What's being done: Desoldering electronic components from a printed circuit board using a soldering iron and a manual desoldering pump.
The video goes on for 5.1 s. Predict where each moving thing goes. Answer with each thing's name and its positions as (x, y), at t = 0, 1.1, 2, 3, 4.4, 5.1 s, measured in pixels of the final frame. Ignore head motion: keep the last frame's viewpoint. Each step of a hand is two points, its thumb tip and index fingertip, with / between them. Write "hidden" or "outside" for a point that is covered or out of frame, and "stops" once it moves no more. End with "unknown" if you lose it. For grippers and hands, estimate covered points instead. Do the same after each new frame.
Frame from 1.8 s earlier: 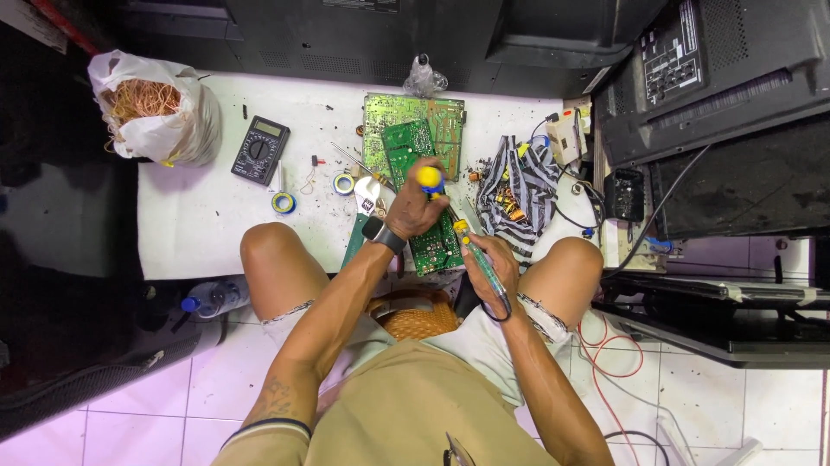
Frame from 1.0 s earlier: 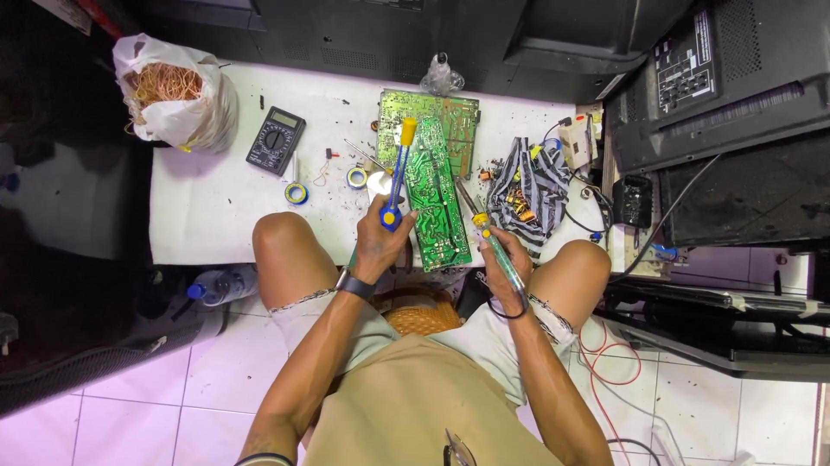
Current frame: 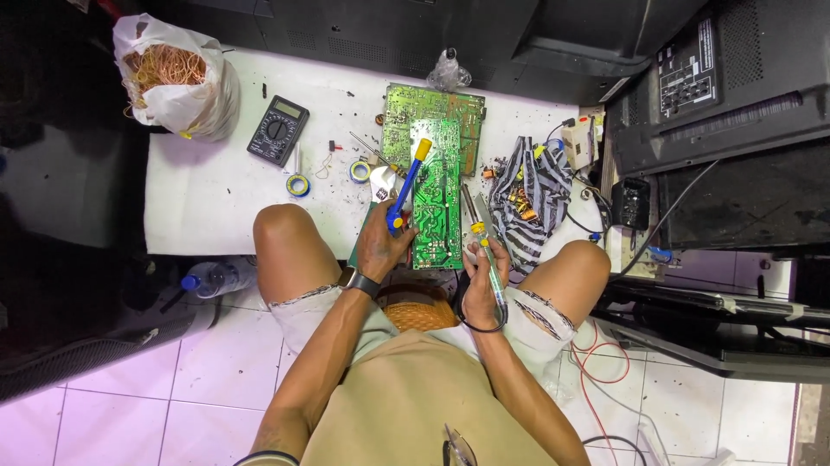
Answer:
blue and yellow desoldering pump: (396, 219) (402, 187) (413, 189) (414, 189) (409, 188) (366, 215)
left hand: (416, 232)/(396, 202) (419, 192)/(405, 172) (427, 196)/(418, 178) (429, 195)/(417, 178) (421, 195)/(412, 177) (389, 213)/(378, 198)

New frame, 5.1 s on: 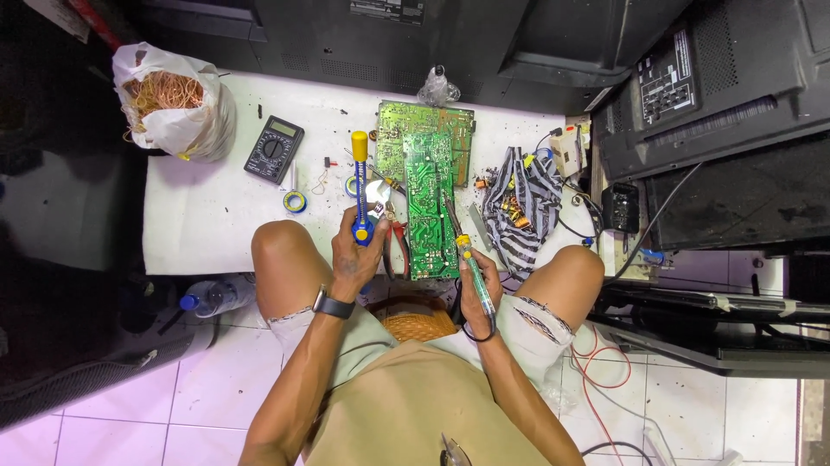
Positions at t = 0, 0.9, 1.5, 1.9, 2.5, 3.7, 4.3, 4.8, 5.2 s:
blue and yellow desoldering pump: (362, 229) (413, 312) (423, 327) (429, 344) (441, 279) (413, 231) stops
green and yellow soldering iron: (468, 256) (530, 270) (503, 293) (490, 309) (580, 249) (469, 253) stops
left hand: (384, 226)/(373, 212) (417, 308)/(429, 299) (464, 324)/(466, 317) (485, 347)/(476, 352) (452, 302)/(449, 268) (436, 245)/(417, 215) stops
right hand: (464, 261)/(471, 249) (536, 287)/(538, 265) (506, 318)/(507, 292) (498, 334)/(497, 309) (582, 264)/(591, 253) (468, 262)/(474, 250) (464, 265)/(471, 252) stops

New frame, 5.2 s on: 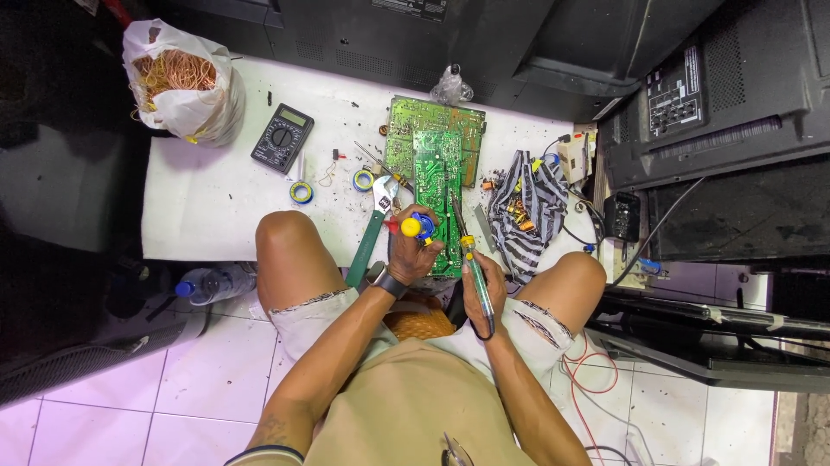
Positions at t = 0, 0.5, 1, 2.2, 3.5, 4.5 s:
blue and yellow desoldering pump: (421, 228) (417, 226) (419, 225) (430, 177) (466, 186) (408, 216)
green and yellow soldering iron: (471, 256) (470, 256) (473, 256) (477, 255) (499, 261) (493, 247)
left hand: (441, 243)/(426, 210) (439, 242)/(425, 210) (441, 241)/(427, 208) (449, 191)/(442, 162) (483, 201)/(474, 172) (427, 224)/(409, 209)
right hand: (465, 266)/(473, 252) (466, 266)/(475, 253) (469, 266)/(476, 252) (471, 264)/(479, 252) (495, 270)/(504, 257) (490, 255)/(496, 241)

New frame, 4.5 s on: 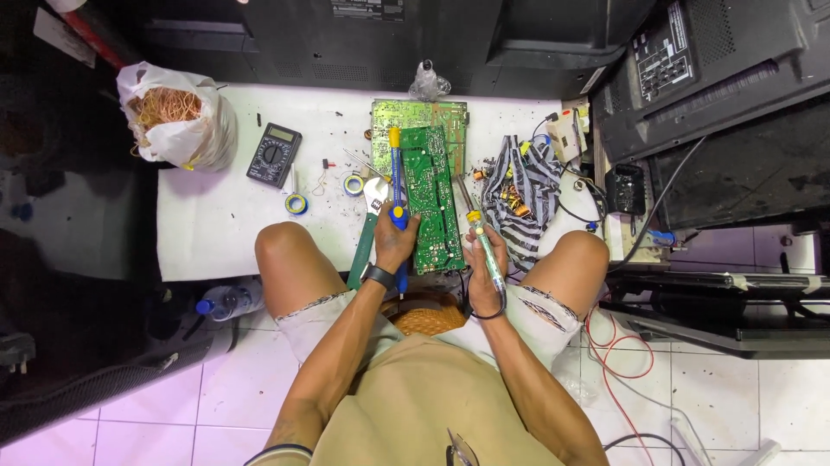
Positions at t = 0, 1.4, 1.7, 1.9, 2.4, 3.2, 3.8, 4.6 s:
blue and yellow desoldering pump: (399, 212) (411, 193) (414, 192) stops
green and yellow soldering iron: (481, 233) (480, 246) stops
left hand: (419, 219)/(401, 206) (426, 201)/(412, 182) (425, 197)/(413, 181) stops
right hand: (477, 240)/(485, 227) (479, 252)/(482, 240) stops

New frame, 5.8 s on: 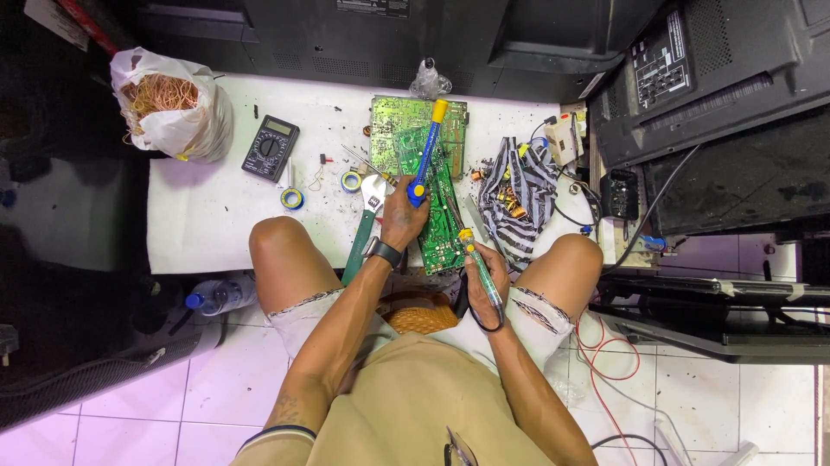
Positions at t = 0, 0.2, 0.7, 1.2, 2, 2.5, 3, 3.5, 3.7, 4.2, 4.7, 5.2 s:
blue and yellow desoldering pump: (416, 190) (404, 192) (391, 224) (397, 226) stops
green and yellow soldering iron: (472, 250) (473, 250) (469, 249) (470, 252) (488, 226) stops
left hand: (428, 199)/(419, 182) (418, 200)/(408, 183) (414, 232)/(399, 218) (418, 238)/(400, 220) stops
right hand: (470, 256)/(476, 245) (470, 256)/(477, 245) (465, 257)/(472, 245) (468, 258)/(474, 247) (488, 232)/(486, 219) (495, 235)/(494, 223) stops

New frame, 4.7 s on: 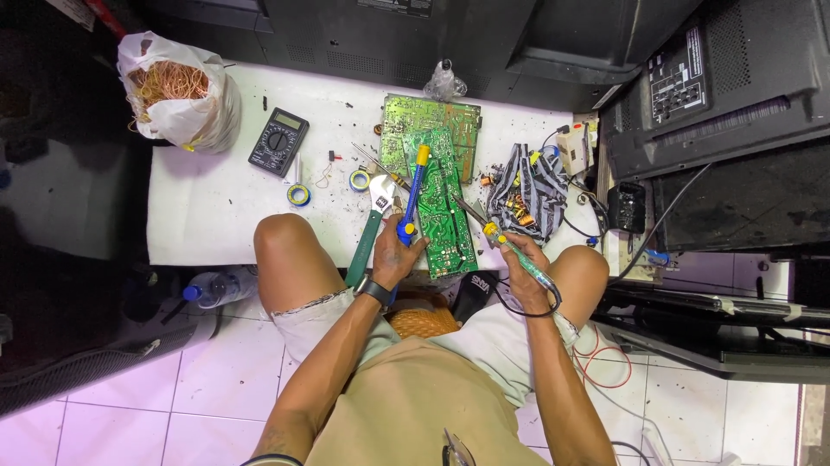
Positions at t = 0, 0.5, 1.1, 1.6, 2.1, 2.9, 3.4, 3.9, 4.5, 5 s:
blue and yellow desoldering pump: (406, 229) (407, 228) (407, 229) (422, 199) (425, 197) (426, 196) (427, 194) (429, 195) (414, 208) (405, 226)
left hand: (425, 241)/(406, 220) (426, 241)/(407, 220) (425, 241)/(407, 219) (439, 210)/(421, 188) (439, 206)/(425, 186) (440, 207)/(427, 187) (441, 206)/(429, 187) (442, 204)/(430, 185) (431, 220)/(416, 198) (421, 232)/(408, 215)

